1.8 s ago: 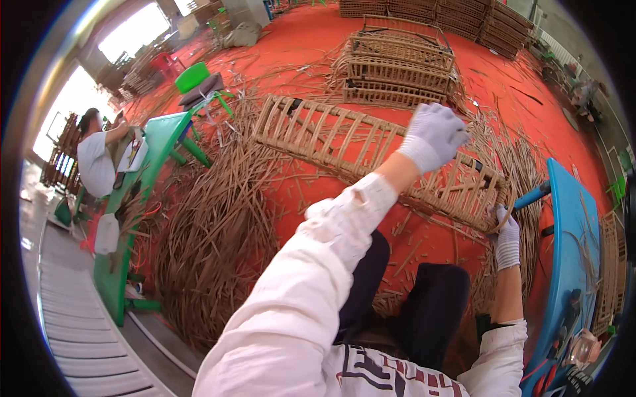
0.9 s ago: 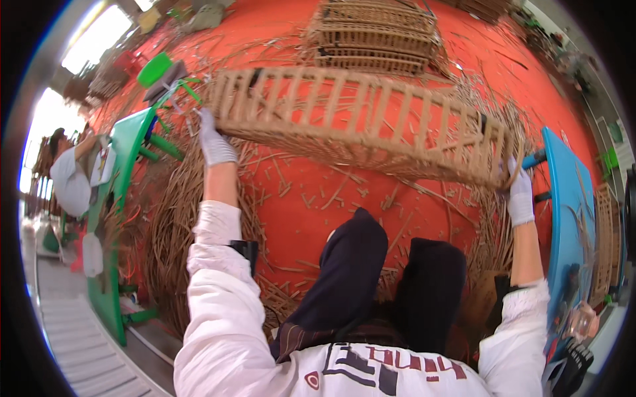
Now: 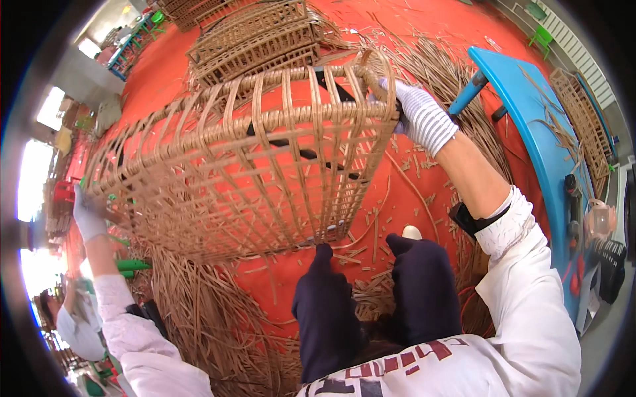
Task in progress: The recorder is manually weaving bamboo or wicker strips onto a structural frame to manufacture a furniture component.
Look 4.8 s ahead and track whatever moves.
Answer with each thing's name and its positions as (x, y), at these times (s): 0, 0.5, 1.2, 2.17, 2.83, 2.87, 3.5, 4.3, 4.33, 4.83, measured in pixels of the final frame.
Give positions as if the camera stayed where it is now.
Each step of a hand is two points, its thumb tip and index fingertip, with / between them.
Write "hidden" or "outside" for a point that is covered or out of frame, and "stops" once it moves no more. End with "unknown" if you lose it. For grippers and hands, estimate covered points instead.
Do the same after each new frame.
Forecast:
woven wicker frame panel: (253, 164) (275, 128) (299, 169) (298, 191) (298, 198) (299, 198) (303, 198) (276, 195) (275, 191) (304, 170)
left hand: (79, 182)/(92, 176) (239, 180)/(229, 174) (293, 241)/(289, 212) (249, 276)/(253, 282) (245, 270)/(249, 271) (244, 271)/(248, 272) (234, 284)/(235, 284) (209, 296)/(211, 296) (208, 296)/(210, 297) (280, 199)/(279, 192)
right hand: (383, 80)/(376, 92) (357, 52)/(360, 66) (392, 182)/(390, 191) (397, 180)/(400, 174) (399, 181)/(401, 177) (400, 181)/(402, 177) (390, 185)/(391, 184) (386, 187)/(389, 172) (384, 188)/(386, 172) (372, 196)/(368, 183)

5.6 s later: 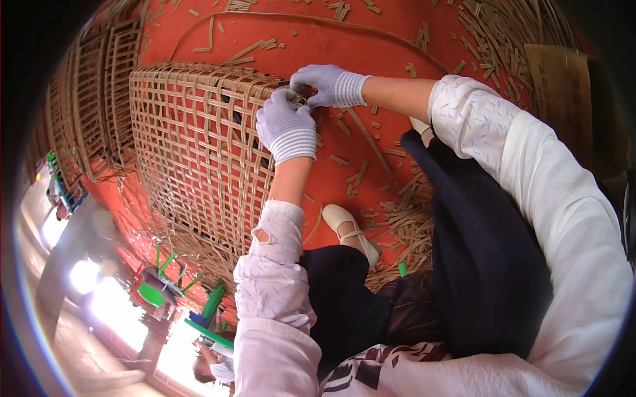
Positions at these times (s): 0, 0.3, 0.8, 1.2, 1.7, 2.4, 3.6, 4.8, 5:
woven wicker frame panel: (204, 149) (202, 151) (199, 147) (199, 148) (200, 147) (199, 146) (223, 179) (237, 182) (237, 183)
left hand: (307, 106)/(294, 98) (304, 105)/(291, 102) (303, 103)/(295, 102) (305, 108)/(295, 99) (309, 108)/(295, 97) (313, 103)/(299, 90) (287, 167)/(270, 155) (283, 187)/(274, 183) (286, 186)/(276, 183)
right hand: (308, 104)/(296, 91) (309, 103)/(300, 90) (324, 94)/(316, 84) (326, 94)/(316, 90) (317, 88)/(310, 85) (319, 88)/(322, 84) (313, 105)/(310, 79) (296, 160)/(277, 159) (296, 161)/(279, 162)

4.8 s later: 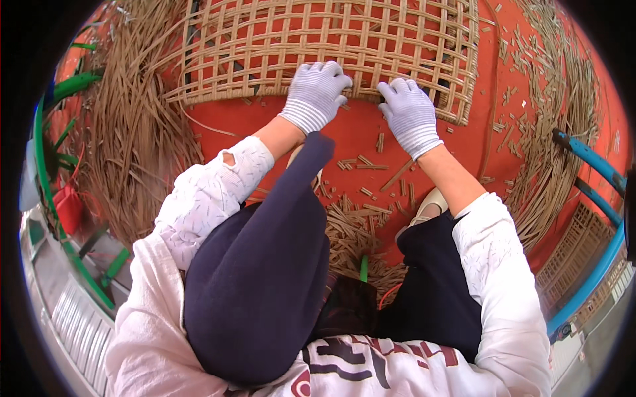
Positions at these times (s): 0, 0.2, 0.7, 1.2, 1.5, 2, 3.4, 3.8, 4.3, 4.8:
woven wicker frame panel: (333, 35) (329, 35) (327, 37) (348, 50) (350, 54) (351, 53) (348, 45) (347, 60) (357, 48) (356, 55)
left hand: (343, 96)/(348, 84) (344, 98)/(348, 87) (293, 95)/(299, 76) (323, 118)/(328, 99) (301, 117)/(304, 103) (267, 123)/(267, 110) (217, 121)/(226, 124) (227, 133)/(216, 132) (205, 139)/(200, 136) (212, 131)/(208, 126)
right hand: (385, 106)/(384, 86) (385, 107)/(383, 90) (337, 98)/(332, 79) (390, 115)/(384, 98) (344, 121)/(334, 101) (306, 125)/(297, 107) (250, 131)/(250, 121) (322, 119)/(323, 109) (496, 116)/(498, 114) (426, 122)/(423, 105)

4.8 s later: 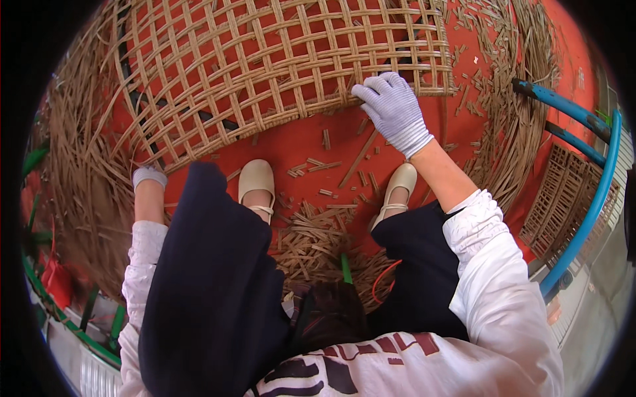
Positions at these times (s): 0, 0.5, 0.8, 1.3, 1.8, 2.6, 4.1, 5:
woven wicker frame panel: (278, 55) (276, 55) (278, 59) (279, 63) (280, 63) (277, 58) (270, 49) (266, 45)
left hand: (160, 172)/(156, 167) (165, 170)/(160, 167) (166, 169)/(162, 167) (167, 169)/(164, 169) (167, 164)/(165, 165) (165, 168)/(161, 166) (150, 175)/(146, 176) (149, 181)/(146, 184)
right hand: (367, 107)/(359, 90) (315, 119)/(308, 105) (305, 123)/(298, 109) (280, 131)/(270, 117) (252, 135)/(241, 125) (242, 143)/(238, 134) (428, 101)/(428, 86) (442, 73)/(439, 69)

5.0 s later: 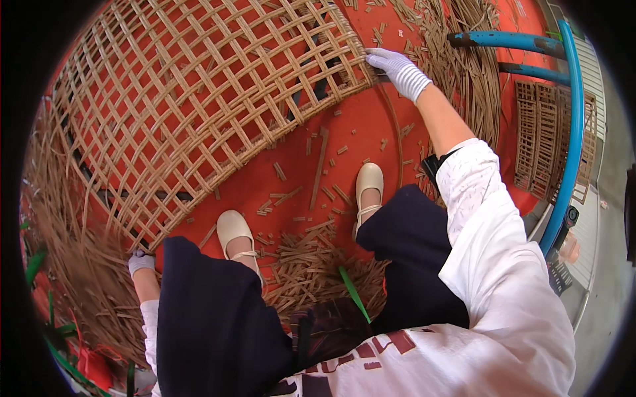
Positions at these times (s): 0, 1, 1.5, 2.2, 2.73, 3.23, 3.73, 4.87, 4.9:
woven wicker frame panel: (194, 99) (198, 125) (203, 143) (199, 137) (190, 129) (172, 68) outside (409, 364) (409, 363)
left hand: (143, 253)/(141, 256) (144, 254)/(147, 260) (147, 261)/(148, 263) (136, 261)/(148, 249) (129, 262)/(131, 252) (52, 188)/(56, 170) unknown
right hand: (364, 56)/(362, 53) (358, 21)/(369, 34) (360, 22)/(376, 35) (362, 26)/(374, 35) (371, 41)/(364, 54) (405, 121)/(403, 132) (486, 180)/(480, 178) (469, 289)/(499, 263) (465, 291)/(497, 262)

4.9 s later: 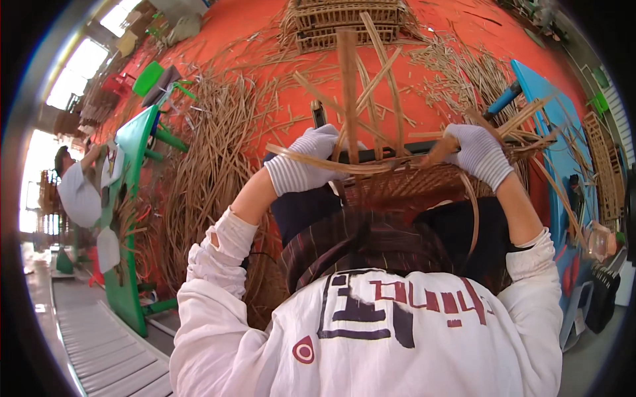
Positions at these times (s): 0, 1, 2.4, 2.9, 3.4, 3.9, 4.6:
woven wicker frame panel: (412, 169) (385, 189) (378, 203) (376, 206) (397, 196) (401, 201) (407, 203)
left hand: (351, 172)/(362, 149) (330, 136)/(337, 144) (345, 187)/(324, 171) (335, 196)/(319, 182) (344, 204)/(332, 195) (339, 209)/(326, 202) (335, 201)/(321, 195)
right hand: (442, 156)/(450, 140) (391, 165)/(397, 138) (332, 176)/(333, 166) (322, 180)/(322, 167) (316, 181)/(320, 167) (307, 187)/(314, 171) (298, 179)/(314, 164)

